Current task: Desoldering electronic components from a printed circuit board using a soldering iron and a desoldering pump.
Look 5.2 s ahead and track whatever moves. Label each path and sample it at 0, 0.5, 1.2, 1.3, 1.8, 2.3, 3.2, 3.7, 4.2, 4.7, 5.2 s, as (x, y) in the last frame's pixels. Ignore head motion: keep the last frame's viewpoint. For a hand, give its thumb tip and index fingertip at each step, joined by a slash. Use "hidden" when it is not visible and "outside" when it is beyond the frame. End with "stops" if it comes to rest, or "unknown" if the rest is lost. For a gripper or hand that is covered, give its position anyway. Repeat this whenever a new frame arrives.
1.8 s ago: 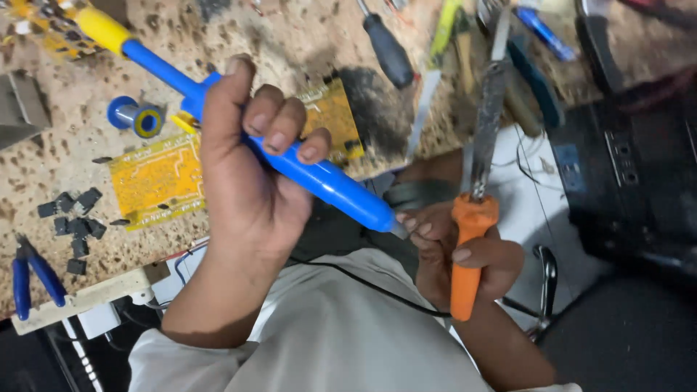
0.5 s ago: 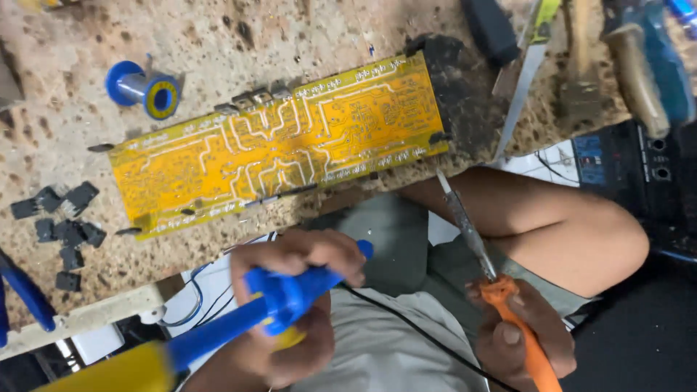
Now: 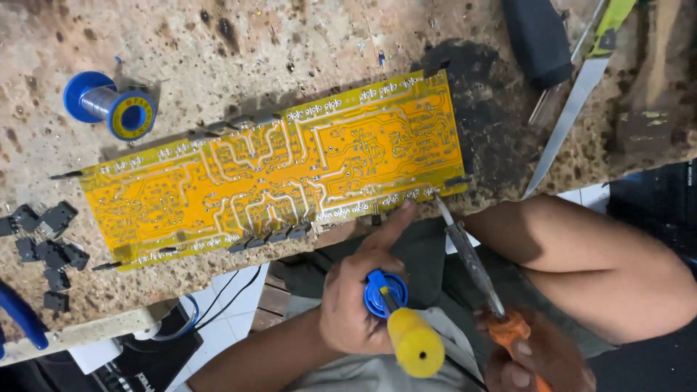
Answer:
blue and yellow desoldering pump: (386, 294) (372, 284) (374, 280) (375, 279) (378, 280) (172, 357) (248, 171) (297, 163) (385, 340) (396, 378) (432, 382)
orange-handled soldering iron: (506, 326) (503, 323) (503, 326) (505, 327) (508, 330) (507, 323) (499, 320) (489, 305) outside outside (489, 384)
left hand: (415, 339)/(396, 269) (407, 328)/(387, 260) (393, 312)/(386, 255) (392, 313)/(388, 254) (395, 317)/(387, 255) (122, 379)/(164, 365) (185, 306)/(262, 106) (244, 290)/(323, 115) (405, 373)/(384, 326) outside/(384, 359) (426, 384)/(431, 365)
right hand: (518, 333)/(477, 317) (500, 336)/(477, 317) (494, 340)/(480, 321) (494, 337)/(479, 321) (492, 340)/(481, 329) (507, 356)/(489, 334) (500, 348)/(478, 341) (485, 342)/(475, 319) outside/(666, 355) outside outside/(483, 367)

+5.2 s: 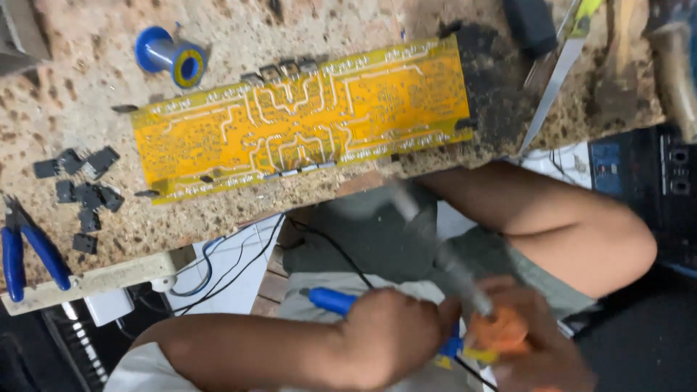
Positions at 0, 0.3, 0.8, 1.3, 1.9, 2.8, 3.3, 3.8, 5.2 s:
blue and yellow desoldering pump: (441, 335) (390, 284) (409, 245) (404, 226) (402, 223) (256, 88) (339, 6) (413, 23) (532, 272)
orange-handled soldering iron: (495, 323) (559, 305) (514, 254) (514, 256) (516, 247) (510, 248) (516, 245) (514, 246) (594, 300)
left hand: (436, 336)/(440, 322) (402, 291)/(414, 269) (390, 240)/(443, 195) (398, 204)/(426, 182) (397, 203)/(424, 182) (206, 158)/(253, 44) (302, 35)/outside (413, 6)/(395, 1) (397, 280)/(347, 204)
right hand: (503, 370)/(489, 310) (591, 313)/(563, 295) (531, 284)/(502, 280) (520, 284)/(497, 287) (531, 278)/(507, 285) (522, 274)/(500, 292) (534, 273)/(508, 289) (524, 277)/(505, 288) (544, 323)/(511, 279)

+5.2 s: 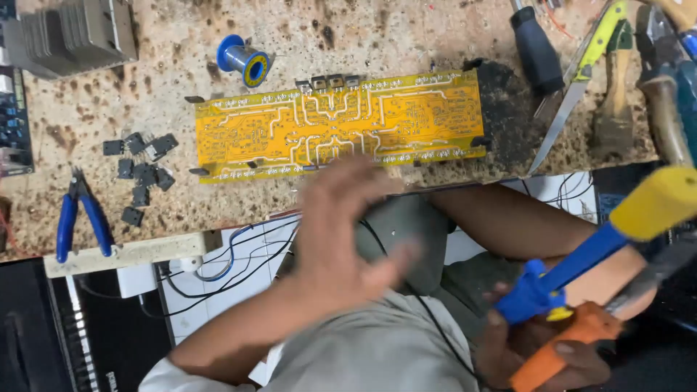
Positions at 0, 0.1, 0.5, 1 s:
blue and yellow desoldering pump: (539, 290) (555, 284) (370, 322) (225, 306)
orange-handled soldering iron: (597, 320) (612, 329) (489, 307) (253, 246)
left hand: (424, 255)/(391, 184) (402, 256)/(377, 177) (396, 357)/(403, 336) (267, 321)/(249, 318)
right hand: (548, 339)/(518, 295) (520, 322)/(504, 308) (421, 318)/(443, 295) (334, 333)/(352, 284)

